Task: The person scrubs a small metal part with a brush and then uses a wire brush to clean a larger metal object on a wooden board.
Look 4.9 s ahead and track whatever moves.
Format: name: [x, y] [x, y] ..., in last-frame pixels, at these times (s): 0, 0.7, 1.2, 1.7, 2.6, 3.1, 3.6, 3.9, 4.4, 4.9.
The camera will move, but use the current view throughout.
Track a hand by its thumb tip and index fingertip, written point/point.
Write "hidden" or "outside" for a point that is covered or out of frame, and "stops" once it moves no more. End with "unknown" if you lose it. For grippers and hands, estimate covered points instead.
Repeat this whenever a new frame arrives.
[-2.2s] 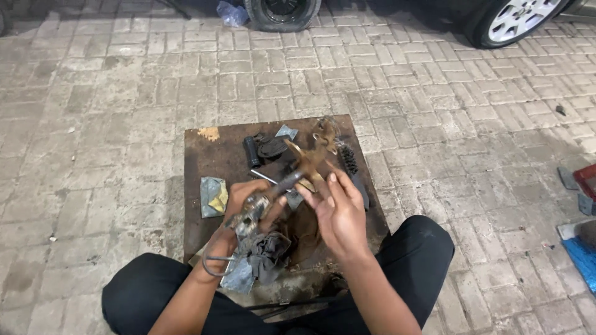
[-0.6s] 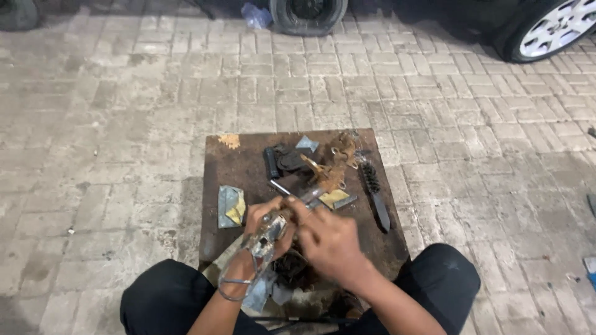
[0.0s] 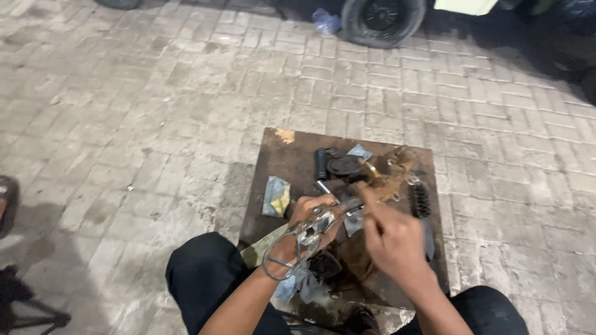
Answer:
rusty metal shaft with wire loop and bracket: [333, 213] [330, 214] [326, 210] [323, 209] [319, 207] [321, 206] [320, 208] [321, 203] [319, 203] [317, 200]
small brown sandpaper piece: [355, 189] [345, 193] [346, 189] [351, 187] [329, 197] [338, 191] hidden hidden hidden [351, 181]
left hand: [345, 214]/[336, 220] [341, 219]/[336, 215] [337, 219]/[327, 217] [337, 211]/[321, 217] [331, 210]/[322, 215] [333, 210]/[326, 212] [331, 213]/[325, 213] [332, 209]/[319, 215] [332, 198]/[305, 215] [327, 194]/[300, 214]
right hand: [373, 215]/[360, 183] [347, 214]/[344, 189] [348, 215]/[345, 189] [354, 212]/[347, 188] [340, 218]/[337, 190] [348, 214]/[346, 188] [342, 220]/[341, 190] [350, 212]/[342, 186] [351, 202]/[344, 182] [343, 202]/[339, 182]

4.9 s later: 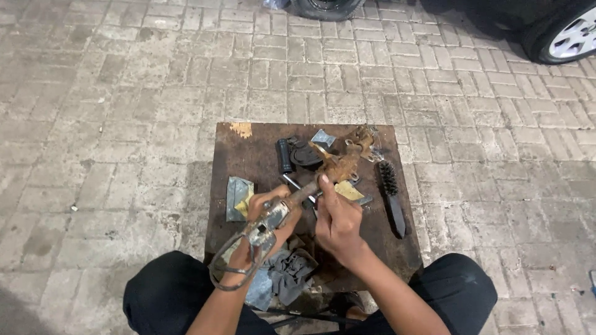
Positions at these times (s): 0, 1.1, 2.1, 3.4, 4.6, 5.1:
small brown sandpaper piece: [321, 177] [293, 194] [296, 195] hidden hidden hidden
left hand: [297, 196]/[271, 222] [296, 196]/[287, 211] [296, 203]/[286, 212] [298, 198]/[288, 214] [296, 196]/[280, 222] [299, 202]/[288, 212]
right hand: [315, 200]/[309, 180] [308, 210]/[300, 191] [305, 210]/[298, 185] [312, 200]/[302, 179] [327, 194]/[322, 171] [327, 197]/[324, 170]

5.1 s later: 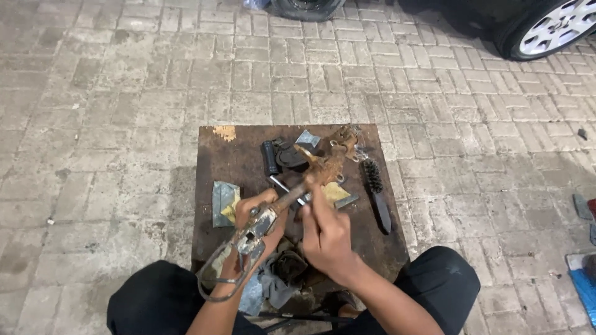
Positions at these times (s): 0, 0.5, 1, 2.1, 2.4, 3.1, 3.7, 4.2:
small brown sandpaper piece: hidden hidden [316, 173] [311, 174] [310, 175] [304, 177] [284, 202] [281, 204]
left hand: [285, 207]/[274, 217] [287, 199]/[273, 218] [282, 199]/[262, 227] [281, 199]/[268, 224] [284, 195]/[268, 221] [289, 198]/[270, 222] [288, 213]/[282, 222] [289, 210]/[283, 222]
right hand: [312, 200]/[308, 173] [312, 201]/[311, 176] [314, 199]/[312, 174] [306, 200]/[297, 178] [309, 198]/[300, 175] [307, 203]/[296, 180] [300, 224]/[293, 194] [293, 223]/[285, 197]

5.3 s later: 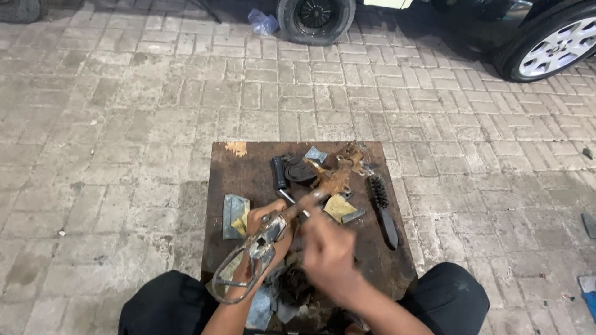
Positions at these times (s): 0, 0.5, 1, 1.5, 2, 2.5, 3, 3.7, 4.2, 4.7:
rusty metal shaft with wire loop and bracket: [284, 217] [284, 223] [287, 221] [285, 217] [276, 209] [277, 210] [274, 212] [270, 213] stops
small brown sandpaper piece: hidden hidden hidden hidden [351, 212] [313, 215] [305, 217] [330, 247] [336, 241] [344, 229]
left hand: [290, 219]/[282, 229] [291, 219]/[286, 231] [294, 221]/[285, 230] [290, 214]/[289, 227] [289, 208]/[275, 231] [296, 208]/[290, 228] [297, 216]/[293, 216] [294, 213]/[287, 216] [290, 207]/[284, 212] [292, 206]/[286, 215]
right hand: [307, 222]/[304, 199] [310, 222]/[302, 197] [311, 217]/[305, 197] [309, 221]/[305, 196] [360, 201]/[346, 185] [331, 211]/[310, 215] [310, 222]/[300, 218] [328, 252]/[330, 248] [336, 247]/[343, 249] [341, 237]/[345, 240]

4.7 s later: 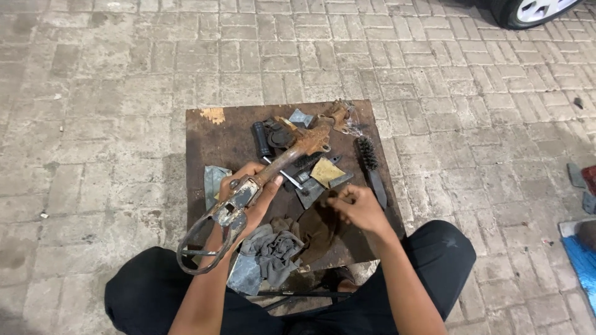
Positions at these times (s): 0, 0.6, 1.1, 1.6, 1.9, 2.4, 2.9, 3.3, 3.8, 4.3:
rusty metal shaft with wire loop and bracket: [256, 181] [259, 181] [262, 183] [263, 185] [261, 186] [260, 183] [263, 187] [266, 189] [269, 190] [268, 197]
small brown sandpaper piece: [337, 196] [335, 200] [325, 209] [318, 223] [324, 218] [333, 208] [320, 194] [310, 184] [294, 170] [284, 166]
left hand: [280, 174]/[275, 184] [280, 173]/[275, 185] [283, 177]/[278, 186] [285, 174]/[275, 197] [286, 177]/[277, 192] [281, 176]/[277, 185] [283, 179]/[279, 187] [283, 179]/[278, 190] [280, 187]/[283, 189] [285, 194]/[284, 191]
right hand: [334, 204]/[338, 207] [339, 206]/[344, 207] [332, 208]/[335, 214] [324, 218]/[324, 216] [321, 223]/[324, 218] [330, 212]/[335, 211] [322, 201]/[330, 202] [315, 193]/[312, 177] [302, 185]/[290, 169] [300, 192]/[280, 170]

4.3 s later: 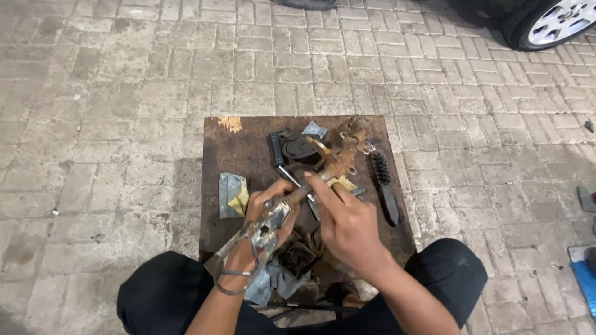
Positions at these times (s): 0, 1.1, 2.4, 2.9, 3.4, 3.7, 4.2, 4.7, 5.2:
rusty metal shaft with wire loop and bracket: [286, 203] [294, 206] [283, 197] [284, 194] [289, 201] [288, 199] [284, 194] [286, 197] [281, 192]
small brown sandpaper piece: [304, 173] [295, 198] hidden hidden [307, 177] hidden hidden hidden hidden
left hand: [303, 201]/[302, 198] [301, 212]/[304, 213] [302, 192]/[286, 212] [299, 196]/[298, 196] [296, 201]/[289, 212] [295, 203]/[296, 198] [293, 198]/[295, 191] stops
right hand: [318, 200]/[300, 177] [312, 214]/[298, 196] [312, 195]/[304, 167] [316, 187]/[308, 168] [315, 204]/[300, 179] [308, 209]/[300, 177] [309, 209]/[300, 174] [308, 213]/[306, 179] [289, 227]/[284, 200]

